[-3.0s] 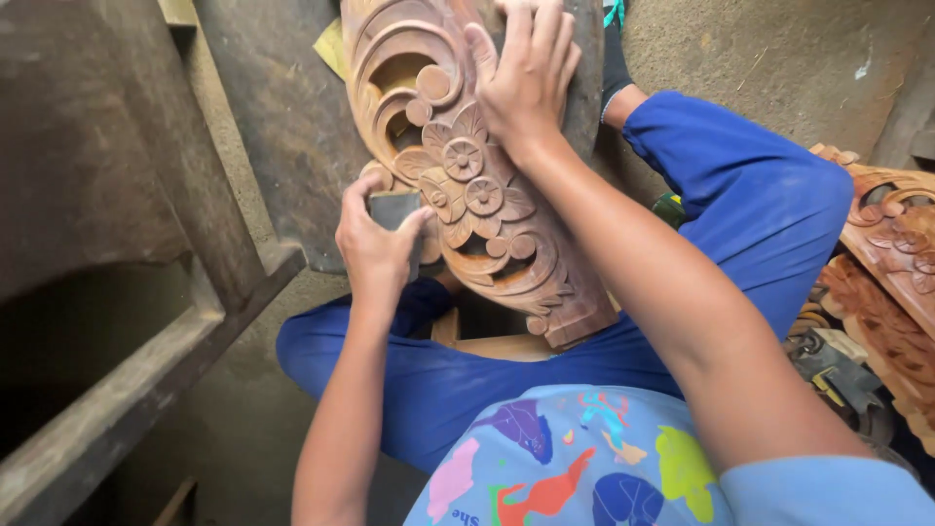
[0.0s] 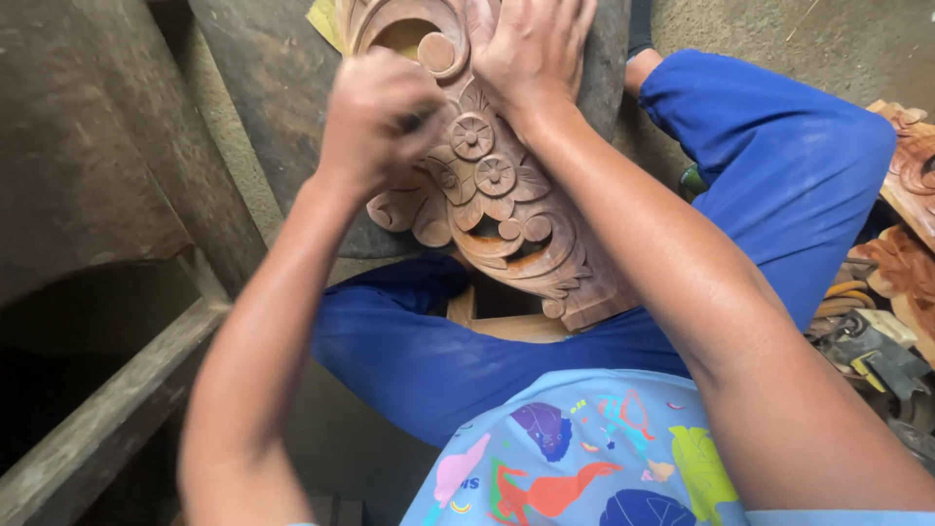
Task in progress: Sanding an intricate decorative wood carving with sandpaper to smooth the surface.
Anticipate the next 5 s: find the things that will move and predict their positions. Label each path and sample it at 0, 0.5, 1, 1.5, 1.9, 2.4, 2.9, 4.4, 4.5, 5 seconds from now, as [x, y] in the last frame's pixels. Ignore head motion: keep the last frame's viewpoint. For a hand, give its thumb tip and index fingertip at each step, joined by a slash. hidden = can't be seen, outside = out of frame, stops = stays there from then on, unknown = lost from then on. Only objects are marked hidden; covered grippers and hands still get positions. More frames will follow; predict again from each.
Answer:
folded gray sandpaper: [412, 121] [421, 136] [425, 125] [424, 114] [417, 181] [506, 300] [542, 319] [457, 123] [448, 123] [467, 124]
left hand: [438, 113]/[436, 114] [429, 132]/[419, 125] [438, 120]/[430, 119] [438, 107]/[428, 111] [428, 174]/[422, 172] [495, 261]/[485, 262] [508, 335]/[496, 307] [351, 102]/[314, 97] stops

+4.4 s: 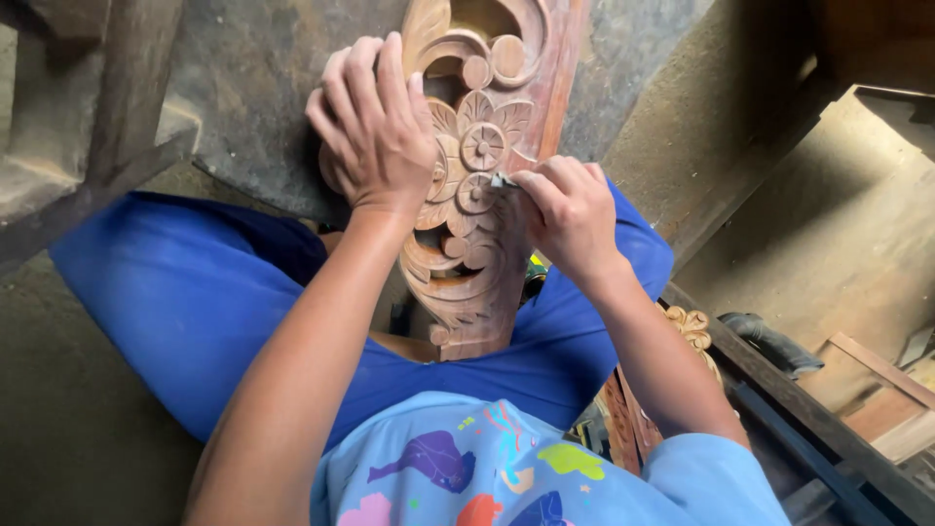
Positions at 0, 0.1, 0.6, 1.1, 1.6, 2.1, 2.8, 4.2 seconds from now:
folded gray sandpaper: [501, 180] [493, 174] [499, 185] [503, 194] [514, 179] [521, 184] [531, 189] [528, 177]
left hand: [412, 73]/[387, 32] [413, 75]/[388, 31] [415, 78]/[390, 38] [421, 86]/[397, 49] [422, 84]/[396, 49] [419, 85]/[390, 49] [412, 87]/[387, 48] [434, 103]/[423, 68]
right hand: [513, 187]/[507, 173] [515, 184]/[509, 172] [522, 193]/[518, 183] [524, 194]/[509, 181] [534, 168]/[526, 161] [539, 146]/[534, 143] [539, 200]/[529, 185] [523, 184]/[514, 175]

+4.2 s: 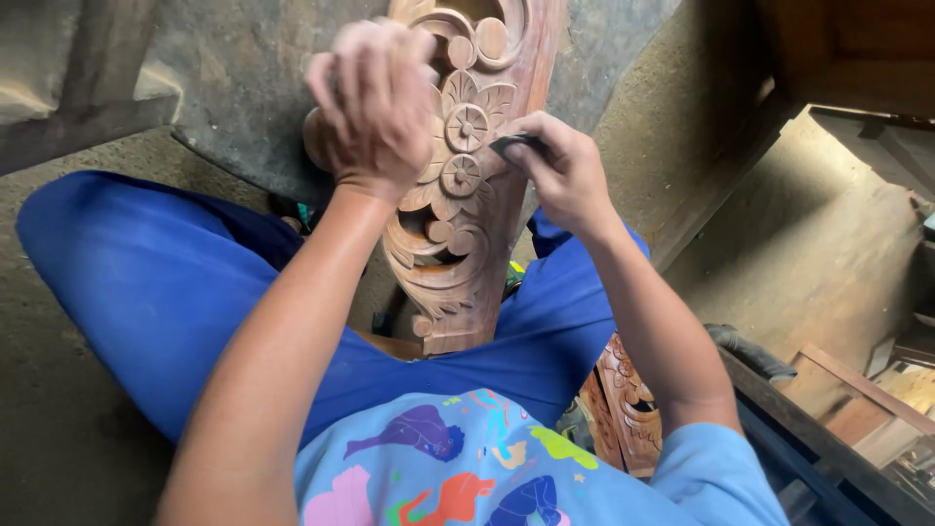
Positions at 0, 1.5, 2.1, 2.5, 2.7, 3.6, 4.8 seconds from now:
folded gray sandpaper: [514, 146] [486, 170] [516, 159] [519, 180] [502, 172] [510, 208] [522, 244]
left hand: [426, 64]/[419, 25] [462, 106]/[465, 87] [464, 105]/[470, 90] [467, 106]/[472, 99] [465, 107]/[472, 94] [478, 109]/[481, 96] [467, 93]/[485, 58]
right hand: [509, 154]/[501, 143] [498, 174]/[487, 157] [512, 163]/[521, 154] [522, 187]/[528, 185] [503, 181]/[515, 177] [507, 168]/[512, 186] [524, 218]/[533, 220]

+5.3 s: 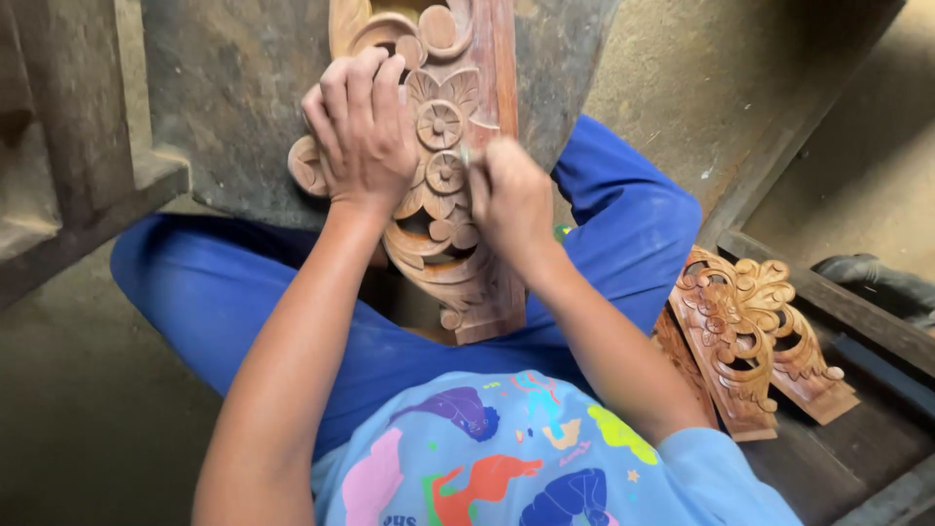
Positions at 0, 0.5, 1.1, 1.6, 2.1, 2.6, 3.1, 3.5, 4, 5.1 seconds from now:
folded gray sandpaper: [473, 164] [530, 311] [506, 343] [500, 341] [502, 297] [463, 130] [465, 144] [468, 120] [478, 114] [470, 196]
left hand: [400, 87]/[397, 53] [515, 350]/[517, 313] [498, 323]/[494, 301] [494, 324]/[491, 293] [493, 285]/[487, 255] [372, 59]/[321, 34] [380, 58]/[322, 30] [371, 55]/[314, 31] [363, 57]/[312, 36] [364, 65]/[317, 54]
right hand: [474, 172]/[482, 173] [535, 274]/[544, 272] [500, 337]/[501, 330] [483, 342]/[500, 324] [480, 292]/[488, 283] [476, 138]/[476, 132] [473, 148]/[464, 132] [458, 125]/[449, 116] [461, 122]/[456, 109] [474, 190]/[479, 194]

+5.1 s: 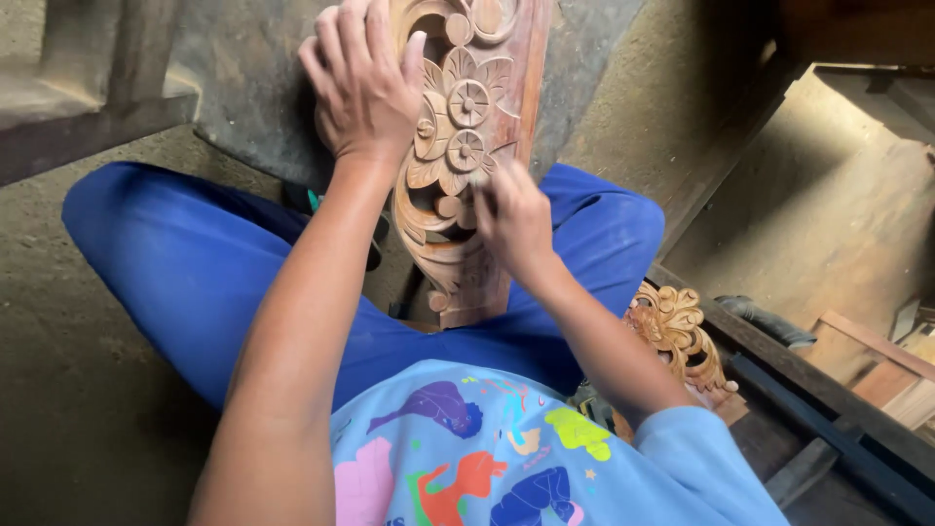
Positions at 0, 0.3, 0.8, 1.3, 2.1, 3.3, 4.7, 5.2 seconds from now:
folded gray sandpaper: [481, 187] [510, 155] [508, 167] [497, 164] [493, 168] hidden [479, 216] [491, 233]
left hand: [415, 30]/[374, 2] [413, 33]/[376, 8] [414, 32]/[375, 14] [416, 33]/[381, 19] [420, 40]/[384, 22] [419, 39]/[384, 15] [415, 33]/[378, 22] [406, 33]/[380, 34]
right hand: [485, 182]/[491, 186] [510, 162]/[516, 157] [509, 175]/[509, 170] [508, 176]/[492, 160] [508, 171]/[498, 156] [524, 169]/[527, 162] [482, 176]/[490, 186] [492, 178]/[491, 177]

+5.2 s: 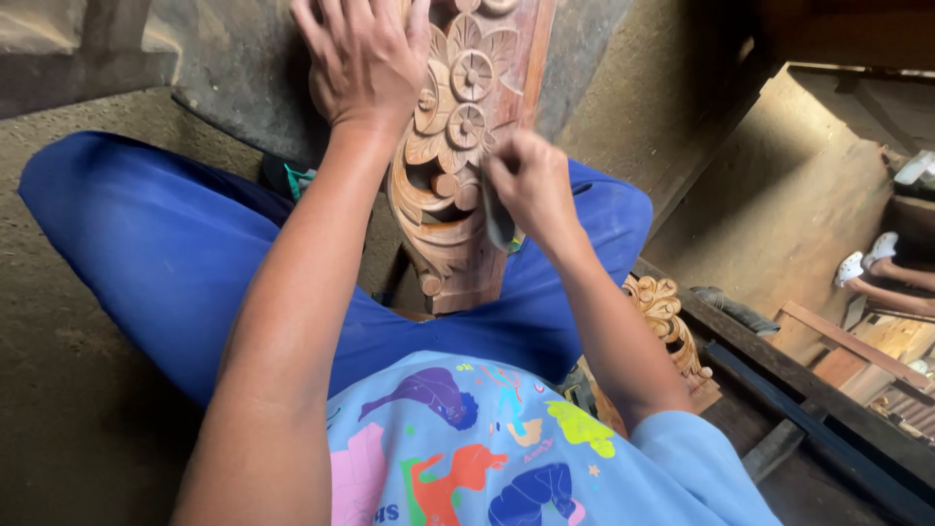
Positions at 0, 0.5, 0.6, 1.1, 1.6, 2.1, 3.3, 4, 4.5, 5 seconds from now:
folded gray sandpaper: [497, 212] [510, 220] [534, 244] [539, 298] [505, 328] [448, 306] [369, 155] [402, 133] [415, 116] [383, 143]
right hand: [499, 154]/[498, 153] [509, 170]/[515, 170] [524, 202]/[530, 202] [549, 268]/[546, 255] [520, 298]/[526, 288] [449, 336]/[463, 304] [466, 77]/[479, 72] [523, 21]/[546, 12] [520, 10]/[538, 15] [532, 15]/[558, 4]

